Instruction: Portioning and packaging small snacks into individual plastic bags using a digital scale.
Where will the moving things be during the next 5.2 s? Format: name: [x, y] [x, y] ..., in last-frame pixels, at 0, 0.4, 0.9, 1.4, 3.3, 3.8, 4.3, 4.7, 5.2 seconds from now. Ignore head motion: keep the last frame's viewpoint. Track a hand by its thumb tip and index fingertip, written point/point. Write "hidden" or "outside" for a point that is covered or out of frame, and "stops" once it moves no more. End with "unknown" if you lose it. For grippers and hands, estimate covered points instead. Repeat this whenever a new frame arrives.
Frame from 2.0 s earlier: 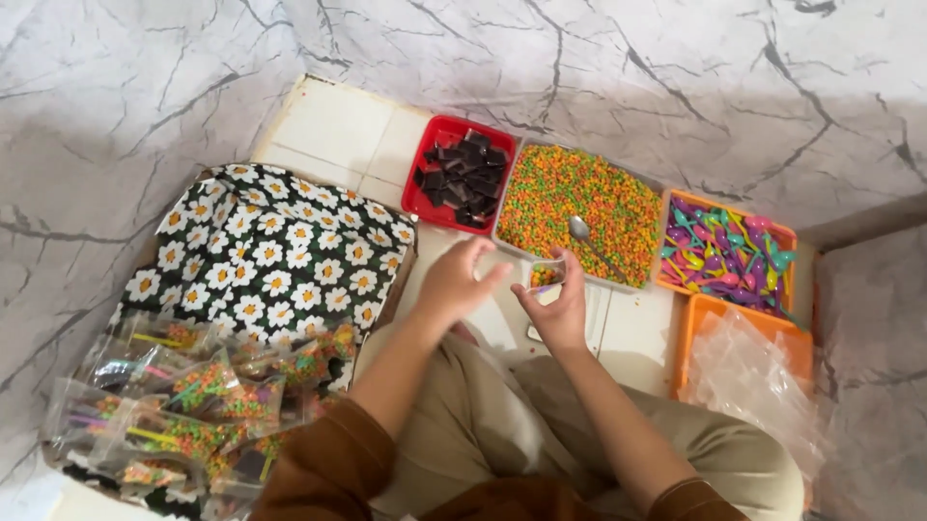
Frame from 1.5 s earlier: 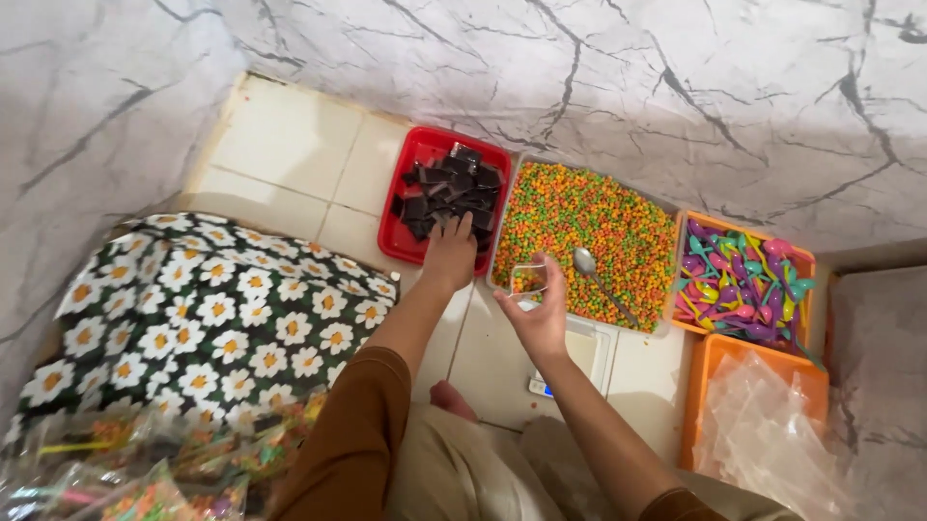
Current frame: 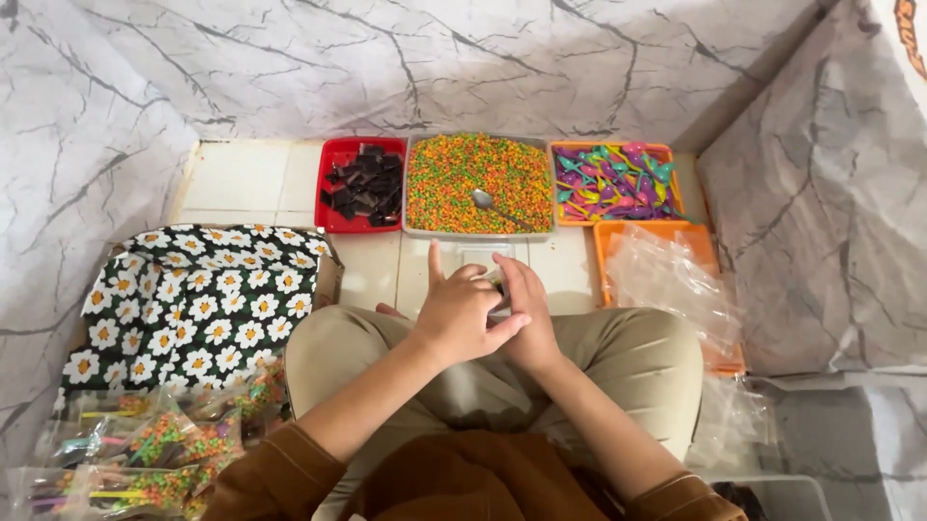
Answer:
clear plastic snack bag: [498, 297] [521, 317] [538, 343] [540, 354] outside [63, 504] hidden hidden hidden
dark chocolate piece: [500, 294] [531, 312] hidden hidden hidden hidden hidden hidden hidden
left hand: [519, 320]/[495, 313] [540, 337]/[534, 317] [535, 322]/[541, 304] [544, 334]/[545, 319] outside outside [62, 448]/[55, 446] [428, 265]/[421, 266] [448, 295]/[441, 295]
right hand: [473, 320]/[496, 255] [495, 328]/[530, 263] [549, 330]/[556, 302] [549, 330]/[554, 318] unknown

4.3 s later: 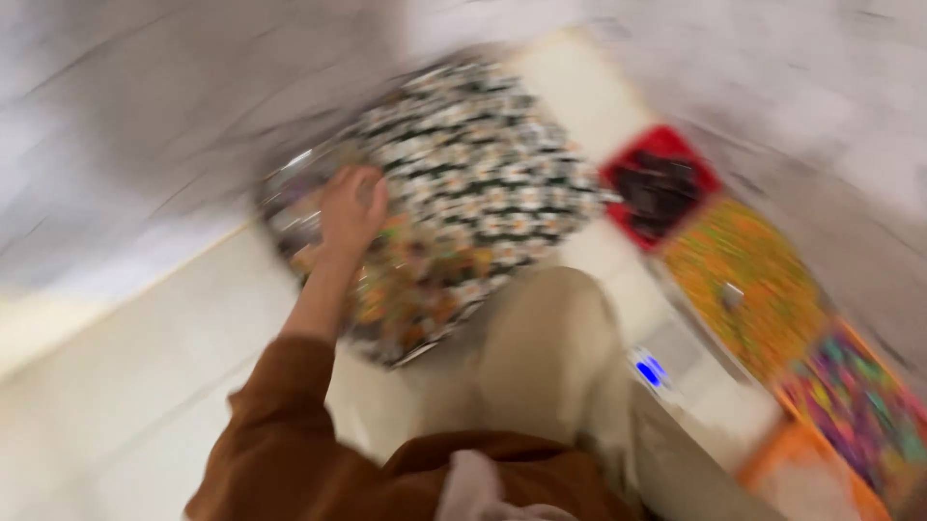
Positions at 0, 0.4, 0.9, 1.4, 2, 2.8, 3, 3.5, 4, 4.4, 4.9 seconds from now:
clear plastic snack bag: hidden hidden hidden hidden hidden outside outside outside [797, 497] [807, 515] [844, 426]
left hand: [388, 188]/[386, 181] [730, 349]/[718, 340] [692, 375]/[682, 366] [675, 369]/[666, 362] [690, 380]/[685, 373] outside outside outside [747, 478]/[823, 448] outside/[864, 506] [848, 441]/[869, 430]
right hand: [831, 500]/[838, 498] outside outside outside outside outside outside outside outside outside/[805, 506] [861, 506]/[862, 502]

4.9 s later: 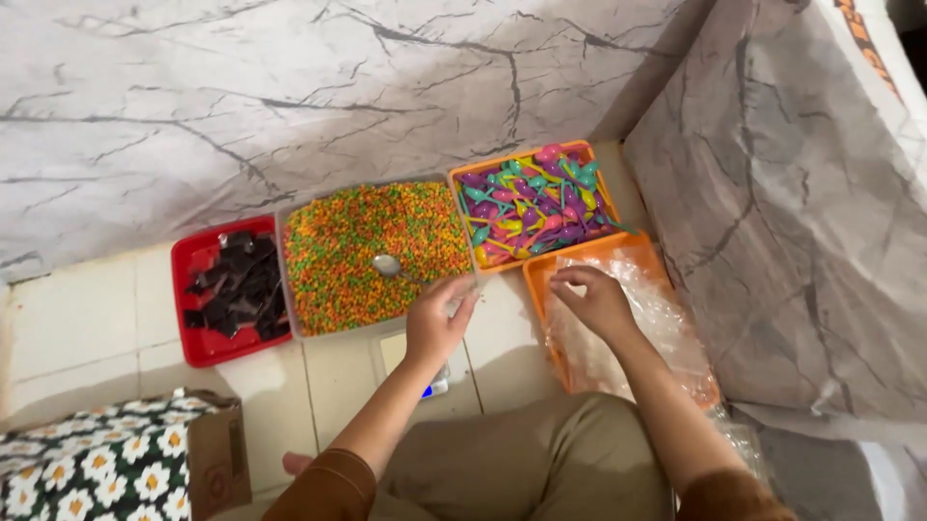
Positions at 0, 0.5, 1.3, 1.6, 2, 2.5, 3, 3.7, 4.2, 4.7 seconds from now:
clear plastic snack bag: [463, 297] [460, 234] [454, 266] [381, 332] [269, 367] [282, 319] [290, 308] [329, 298] [318, 292] [293, 287]
metal spoon: [404, 274] [404, 274] [404, 274] [404, 274] [404, 274] [400, 278] [375, 256] [346, 256] [282, 257] [371, 274]
purple plastic spoon: hidden hidden [501, 241] [385, 376] hidden hidden hidden hidden hidden hidden
left hand: [479, 300]/[474, 277] [490, 240]/[450, 197] [487, 289]/[447, 233] [409, 331]/[355, 281] [288, 364]/[270, 354] [309, 319]/[269, 300] [314, 308]/[276, 289] [355, 309]/[306, 276] [345, 298]/[290, 267] [323, 287]/[266, 265]
right hand: [554, 290]/[553, 283] [514, 249]/[513, 245] [506, 235]/[528, 217] [477, 285]/[484, 256] [460, 310]/[458, 303] [436, 289]/[452, 288] [411, 240]/[403, 243] [411, 222]/[398, 232] [347, 234]/[342, 237] [412, 257]/[404, 262]

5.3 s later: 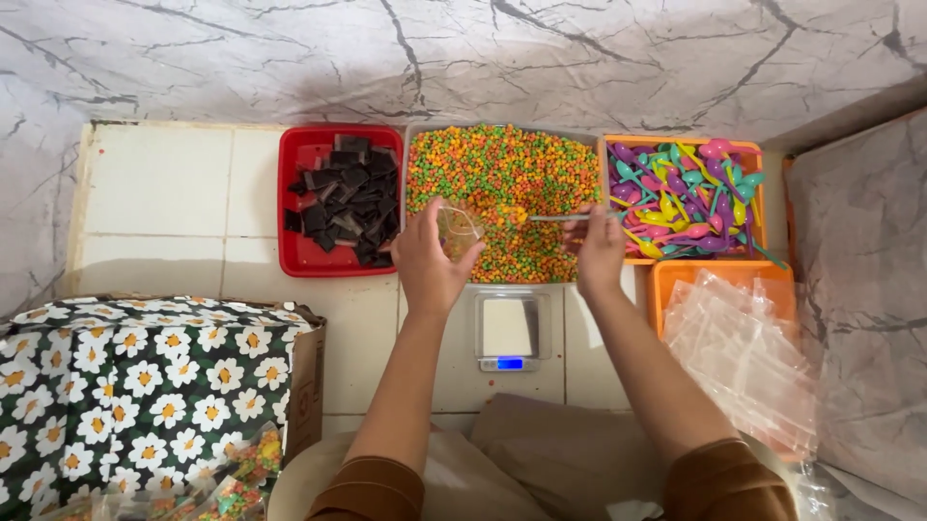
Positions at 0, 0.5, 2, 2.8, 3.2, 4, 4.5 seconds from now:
clear plastic snack bag: [458, 230] [471, 236] [459, 234] [465, 241] [523, 352] outside [519, 476]
metal spoon: [545, 217] [522, 208] [540, 214] [556, 236] [534, 243] stops
left hand: [487, 243]/[439, 196] [496, 253]/[451, 201] [484, 251]/[444, 205] [482, 254]/[461, 202] [500, 363]/[526, 265] outside [535, 476]/[546, 397]
right hand: [602, 206]/[583, 209] [570, 192]/[555, 197] [615, 206]/[590, 208] [606, 240]/[593, 238] [591, 310]/[582, 288] [661, 505]/[647, 501] [599, 388]/[596, 375]

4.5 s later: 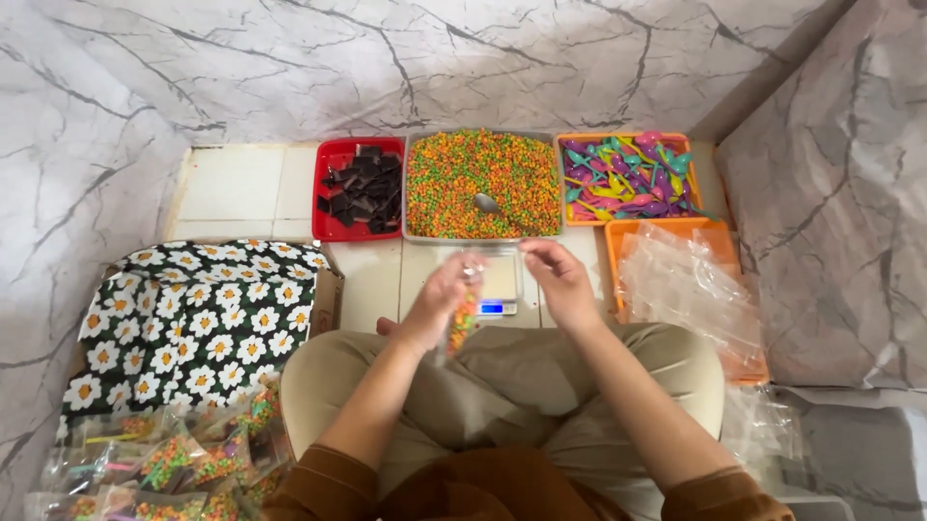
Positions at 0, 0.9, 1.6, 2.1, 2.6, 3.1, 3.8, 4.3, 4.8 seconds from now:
clear plastic snack bag: [463, 308] [420, 214] [430, 219] [444, 215] [446, 213] [439, 207] [464, 217] [487, 276] [477, 281]
metal spoon: [501, 213] [492, 202] [490, 201] [485, 194] [490, 199] [503, 195] [504, 206] stops
left hand: [468, 288]/[485, 260] [440, 215]/[410, 196] [449, 223]/[415, 197] [459, 225]/[428, 191] [461, 227]/[430, 187] [454, 213]/[427, 180] [442, 211]/[456, 155] [488, 272]/[479, 221] [460, 274]/[448, 268]
right hand: [527, 258]/[523, 247] [511, 206]/[514, 195] [520, 191]/[510, 189] [512, 171]/[499, 174] [517, 174]/[503, 175] [534, 176]/[524, 175] [501, 188]/[493, 176] [495, 269]/[495, 261] [605, 275]/[609, 257]

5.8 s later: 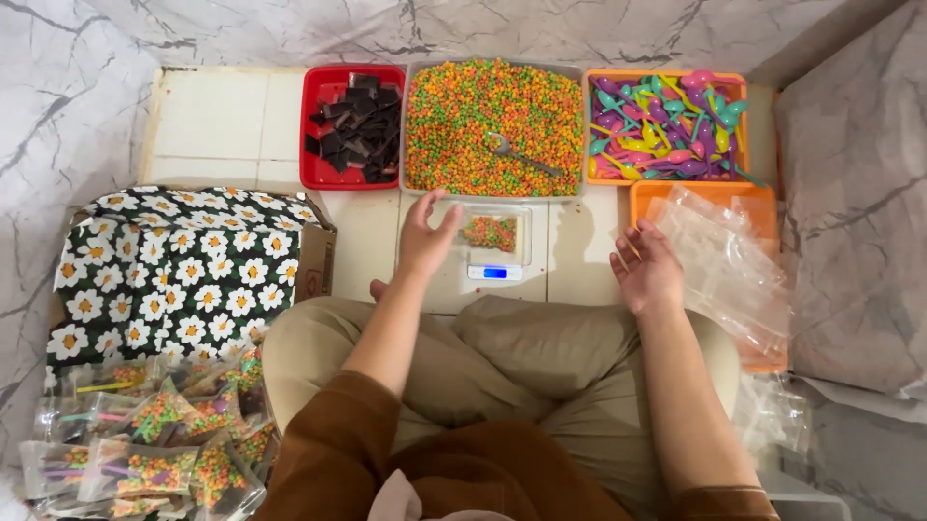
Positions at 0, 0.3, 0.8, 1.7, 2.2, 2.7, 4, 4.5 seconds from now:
clear plastic snack bag: [488, 232] [488, 232] [488, 232] [458, 197] [418, 179] [400, 152] [398, 241] [507, 312]
dark chocolate piece: hidden hidden hidden hidden hidden hidden [380, 218] [518, 309]
left hand: [461, 210]/[441, 193] [428, 267]/[427, 256] [431, 249]/[429, 250] [452, 197]/[448, 200] [332, 168]/[317, 144] [364, 175]/[360, 171] [390, 230]/[365, 150] [517, 347]/[505, 294]
right hand: [648, 233]/[644, 223] [655, 238]/[652, 229] [645, 234]/[644, 233] [490, 229]/[511, 186] [393, 199]/[415, 144] [377, 165]/[394, 118] [389, 266]/[380, 205] [484, 322]/[531, 262]

